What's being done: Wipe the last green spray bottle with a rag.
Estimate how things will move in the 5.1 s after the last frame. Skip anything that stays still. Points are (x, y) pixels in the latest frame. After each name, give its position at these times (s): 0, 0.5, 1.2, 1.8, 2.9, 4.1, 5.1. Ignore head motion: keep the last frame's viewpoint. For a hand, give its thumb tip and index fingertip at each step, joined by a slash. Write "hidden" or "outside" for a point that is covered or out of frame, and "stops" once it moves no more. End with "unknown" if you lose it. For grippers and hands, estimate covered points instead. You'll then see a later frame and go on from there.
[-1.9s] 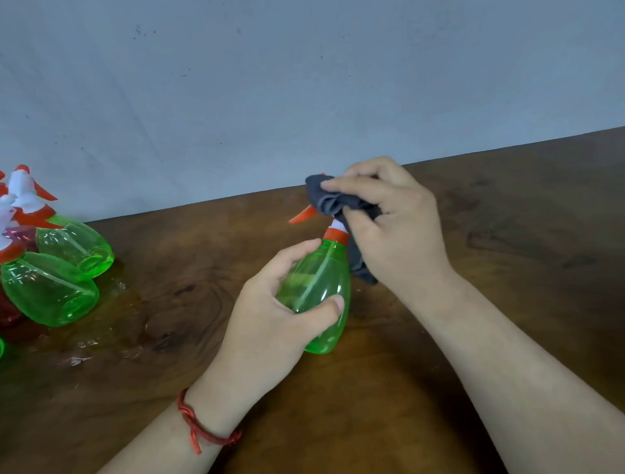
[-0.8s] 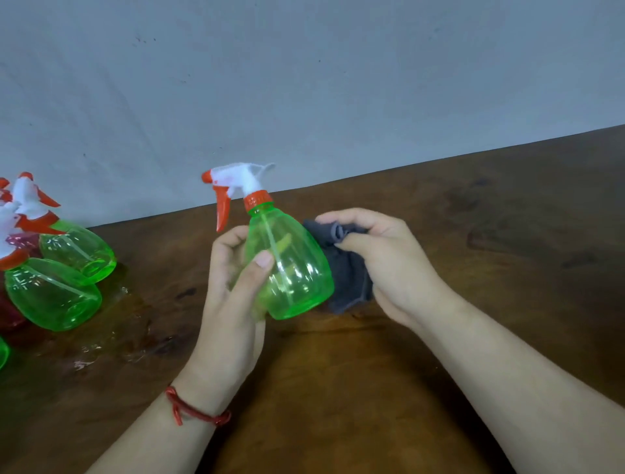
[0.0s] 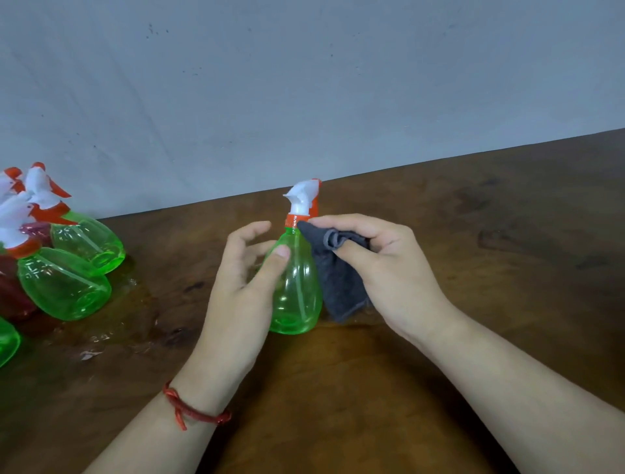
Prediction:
green spray bottle with orange trigger: (295, 279) (309, 289) (294, 271) (291, 267) (289, 287) (6, 326) outside
dark grey rag: (339, 271) (378, 198) (333, 231) (348, 250) (346, 235) (108, 313) (145, 305)
left hand: (292, 246)/(275, 221) (318, 284)/(307, 225) (295, 259)/(285, 209) (297, 258)/(284, 204) (285, 277)/(287, 226) (22, 334)/outside outside
right hand: (337, 242)/(318, 223) (395, 203)/(384, 176) (364, 232)/(328, 217) (362, 232)/(343, 210) (355, 235)/(342, 211) (49, 288)/(8, 285) outside

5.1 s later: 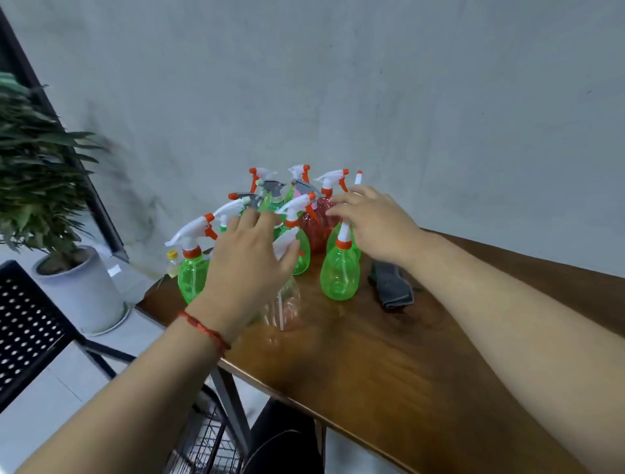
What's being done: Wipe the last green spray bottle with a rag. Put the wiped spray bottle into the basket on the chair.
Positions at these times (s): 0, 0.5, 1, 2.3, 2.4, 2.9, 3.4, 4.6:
green spray bottle with orange trigger: (340, 269) (341, 279) (112, 442) outside outside outside stops
clear spray bottle: (283, 303) (264, 301) outside outside outside outside stops
green spray bottle with orange trigger: (193, 274) (193, 274) (193, 274) (193, 274) (193, 274) (193, 274) (193, 274) (113, 327)
teal spray bottle with blue trigger: (231, 296) (231, 296) (231, 296) (231, 296) (231, 296) (231, 296) (231, 296) (161, 331)
green spray bottle with pink nozzle: (270, 270) (270, 270) (270, 270) (270, 270) (270, 270) (270, 270) (270, 270) (223, 282)
green spray bottle with green collar: (228, 217) (228, 217) (228, 217) (228, 217) (228, 217) (228, 217) (228, 217) (180, 259)
left hand: (293, 241)/(278, 227) (255, 245)/(229, 267) outside outside outside outside (163, 247)/(155, 233) (122, 292)/(117, 284)
right hand: (359, 225)/(327, 212) (340, 237)/(331, 237) (85, 382)/(76, 372) outside outside outside (213, 245)/(198, 234) (196, 243)/(197, 231)

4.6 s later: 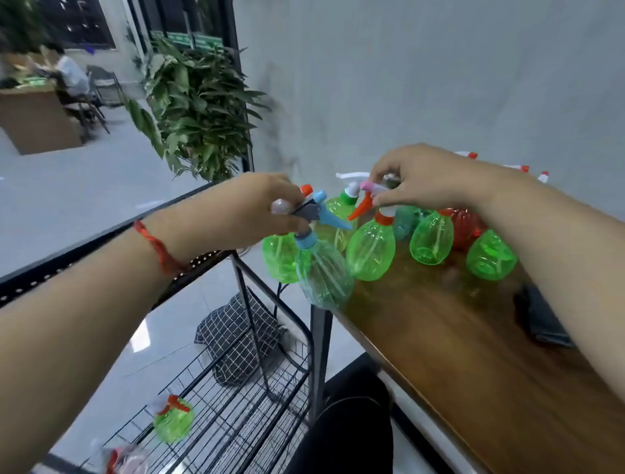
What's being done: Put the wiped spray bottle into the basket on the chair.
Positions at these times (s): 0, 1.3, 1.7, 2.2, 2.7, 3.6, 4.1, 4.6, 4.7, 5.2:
green spray bottle with orange trigger: (282, 254) (220, 376) (222, 368) (217, 371) (213, 374) stops
teal spray bottle with blue trigger: (322, 271) (234, 367) (237, 375) (243, 390) stops
green spray bottle with pink nozzle: (371, 247) (265, 357) (267, 361) (263, 356) stops
green spray bottle with green collar: (339, 215) (238, 336) (240, 336) (239, 337) (240, 343) stops
teal spray bottle with grey head: (406, 221) (406, 221) (406, 221) (406, 221) (406, 221) (391, 222) (213, 320) outside outside outside
teal spray bottle with grey head: hidden hidden hidden (421, 196) (421, 196) (420, 194) (242, 258) (177, 410) (174, 411) (173, 441)
green spray bottle with orange trigger: (432, 237) (432, 237) (432, 237) (432, 237) (432, 237) (425, 241) (300, 295) (204, 445) (200, 451) (199, 450)
red spray bottle with grey head: (456, 235) (456, 235) (456, 235) (456, 235) (456, 235) (466, 216) (336, 277) (227, 425) (226, 428) (230, 432)
left hand: (305, 228)/(299, 220) (218, 354)/(220, 359) (223, 368)/(224, 352) (229, 366)/(230, 344) (333, 261)/(337, 240) (425, 163)/(411, 156) (241, 218)/(211, 218) (159, 403)/(149, 412) (153, 441)/(146, 420) (151, 462)/(152, 432)
right hand: (365, 203)/(368, 193) (248, 326)/(247, 324) (253, 338)/(245, 327) (264, 340)/(249, 318) (359, 247)/(345, 224) (438, 196)/(459, 198) (312, 247)/(341, 245) (192, 423)/(212, 410) (198, 423)/(209, 418) (183, 421)/(186, 400)

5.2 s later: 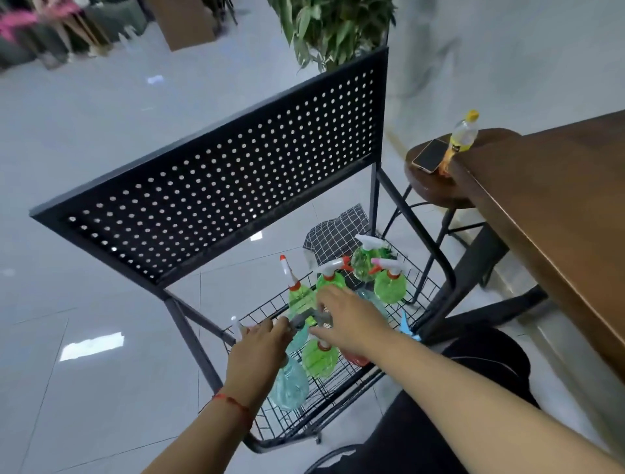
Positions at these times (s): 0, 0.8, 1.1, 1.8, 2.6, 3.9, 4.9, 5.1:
teal spray bottle with grey head: (289, 383) (287, 379) hidden hidden hidden (275, 384) stops
teal spray bottle with grey head: (297, 338) (290, 352) hidden hidden hidden (285, 350) stops
green spray bottle with orange trigger: (320, 356) (309, 390) stops
red spray bottle with grey head: (355, 356) (353, 344) stops
green spray bottle with orange trigger: outside outside outside outside outside (288, 343) hidden hidden
green spray bottle with orange trigger: outside outside outside outside outside (344, 324) (330, 362) (331, 365)
green spray bottle with orange trigger: outside outside outside outside outside (423, 305) (406, 304) (414, 298)
left hand: (280, 352)/(283, 328) (268, 369)/(270, 347) (331, 308)/(326, 283) outside outside (331, 289)/(334, 285) (310, 338)/(313, 328) (312, 339)/(317, 329)
right hand: (312, 330)/(315, 311) (279, 336)/(276, 315) (340, 273)/(325, 257) outside outside (458, 262)/(434, 259) (419, 304)/(400, 288) (409, 346)/(375, 326)

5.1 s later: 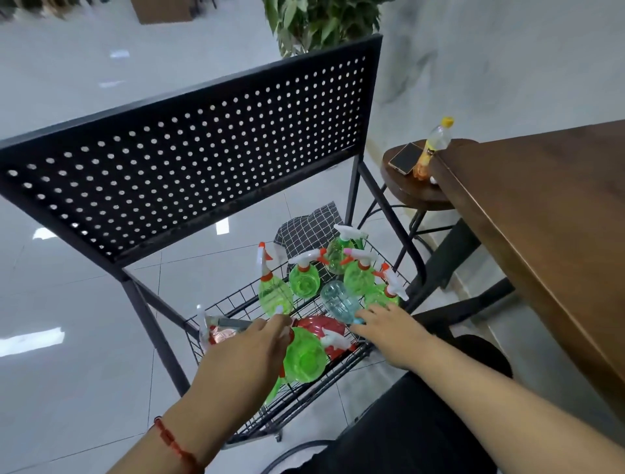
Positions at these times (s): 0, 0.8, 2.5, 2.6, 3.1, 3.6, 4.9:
teal spray bottle with blue trigger: (341, 302) (333, 293) (340, 282) stops
red spray bottle with grey head: (325, 334) (325, 334) (342, 319) (349, 318) (360, 319) stops
green spray bottle with orange trigger: hidden hidden (259, 329) (271, 312) (291, 301) (299, 316) hidden
green spray bottle with orange trigger: (304, 356) (299, 353) (296, 301) (306, 290) (328, 302) (329, 337) hidden
left hand: (289, 326)/(293, 317) (284, 327)/(286, 313) (287, 265)/(287, 255) (308, 248)/(306, 242) (340, 273)/(345, 265) (287, 293)/(311, 269) outside
right hand: (381, 338)/(349, 319) (342, 277)/(333, 268) (339, 311)/(337, 301) (346, 313)/(344, 297) (334, 296)/(344, 243) (330, 316)/(329, 297) outside

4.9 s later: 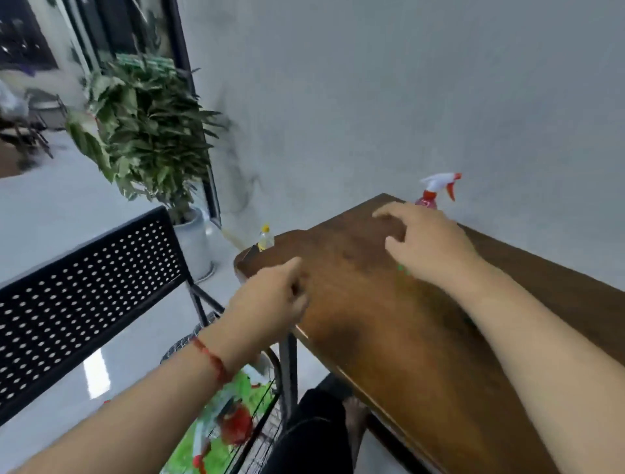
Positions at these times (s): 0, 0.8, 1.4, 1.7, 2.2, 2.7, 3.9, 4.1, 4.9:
green spray bottle with orange trigger: hidden (431, 250) (424, 262) (282, 291) outside outside (146, 473) stops
red spray bottle with white head: (427, 201) (436, 209) (287, 219) outside outside outside outside stops
left hand: (308, 283)/(303, 284) (418, 194)/(422, 192) (262, 145)/(276, 144) (6, 407)/(52, 380) outside outside outside outside (87, 459)/outside
right hand: (391, 239)/(375, 215) (479, 282)/(468, 261) (452, 231)/(449, 221) (289, 246)/(283, 226) (150, 420)/(117, 401) (143, 462)/(110, 453) outside outside (196, 435)/(205, 427)

